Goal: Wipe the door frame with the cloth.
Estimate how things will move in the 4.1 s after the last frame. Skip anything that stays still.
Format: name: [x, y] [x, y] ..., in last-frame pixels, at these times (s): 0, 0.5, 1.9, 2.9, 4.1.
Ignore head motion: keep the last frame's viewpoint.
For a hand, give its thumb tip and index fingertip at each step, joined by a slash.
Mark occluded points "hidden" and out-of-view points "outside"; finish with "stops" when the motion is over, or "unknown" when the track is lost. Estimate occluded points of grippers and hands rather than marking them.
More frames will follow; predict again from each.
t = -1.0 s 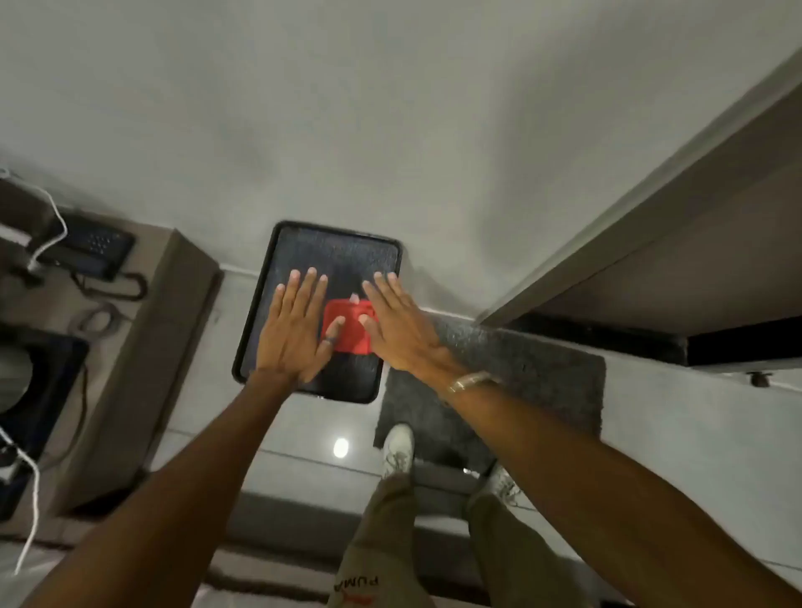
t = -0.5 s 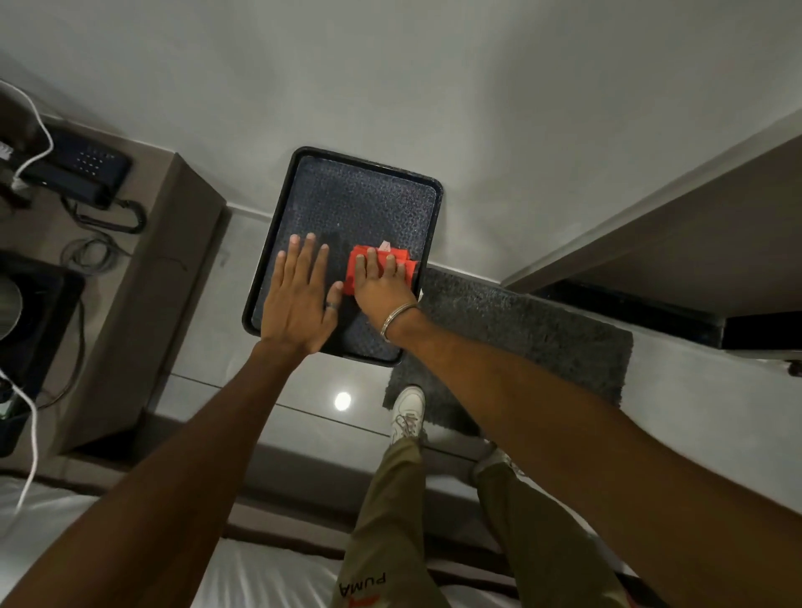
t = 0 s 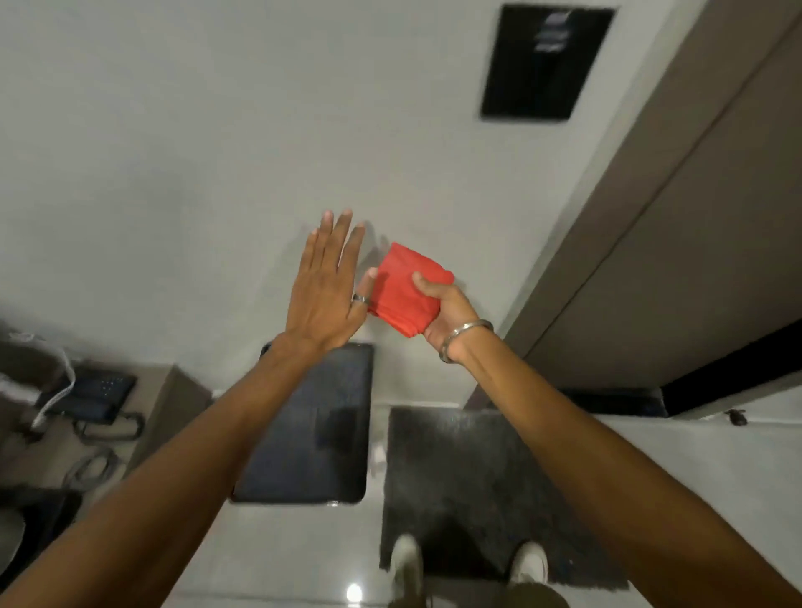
red folded cloth: [409, 290] outside outside outside hidden
left hand: [370, 263]/[355, 219] outside outside outside unknown
right hand: [409, 274]/[402, 271] outside outside outside unknown

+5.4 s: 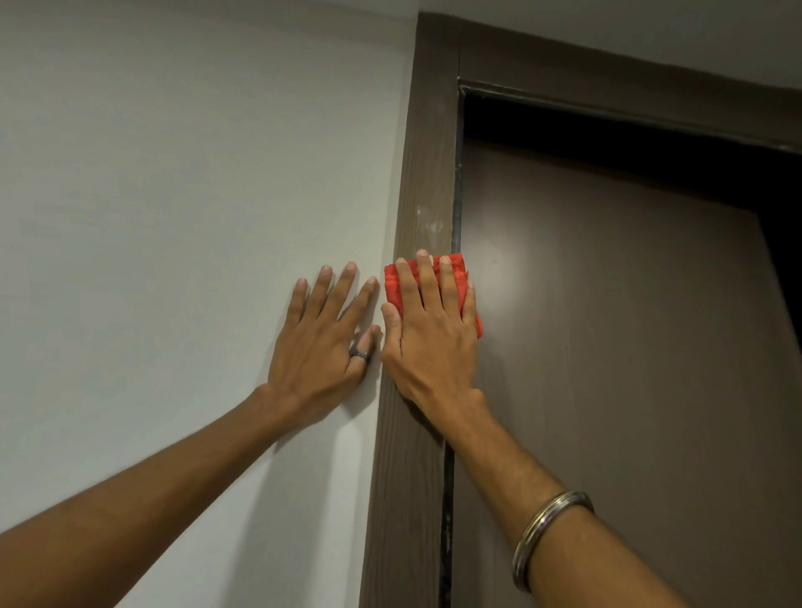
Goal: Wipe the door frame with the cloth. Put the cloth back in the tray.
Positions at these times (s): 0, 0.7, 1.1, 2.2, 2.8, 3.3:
red folded cloth: [431, 297] [436, 201] [439, 159] [427, 353] outside hidden
left hand: [377, 331]/[367, 276] [377, 253]/[370, 201] [373, 247]/[367, 195] [321, 468]/[308, 398] outside unknown
right hand: [388, 305]/[409, 255] [397, 195]/[414, 161] [403, 148]/[417, 124] [382, 362]/[411, 313] outside unknown

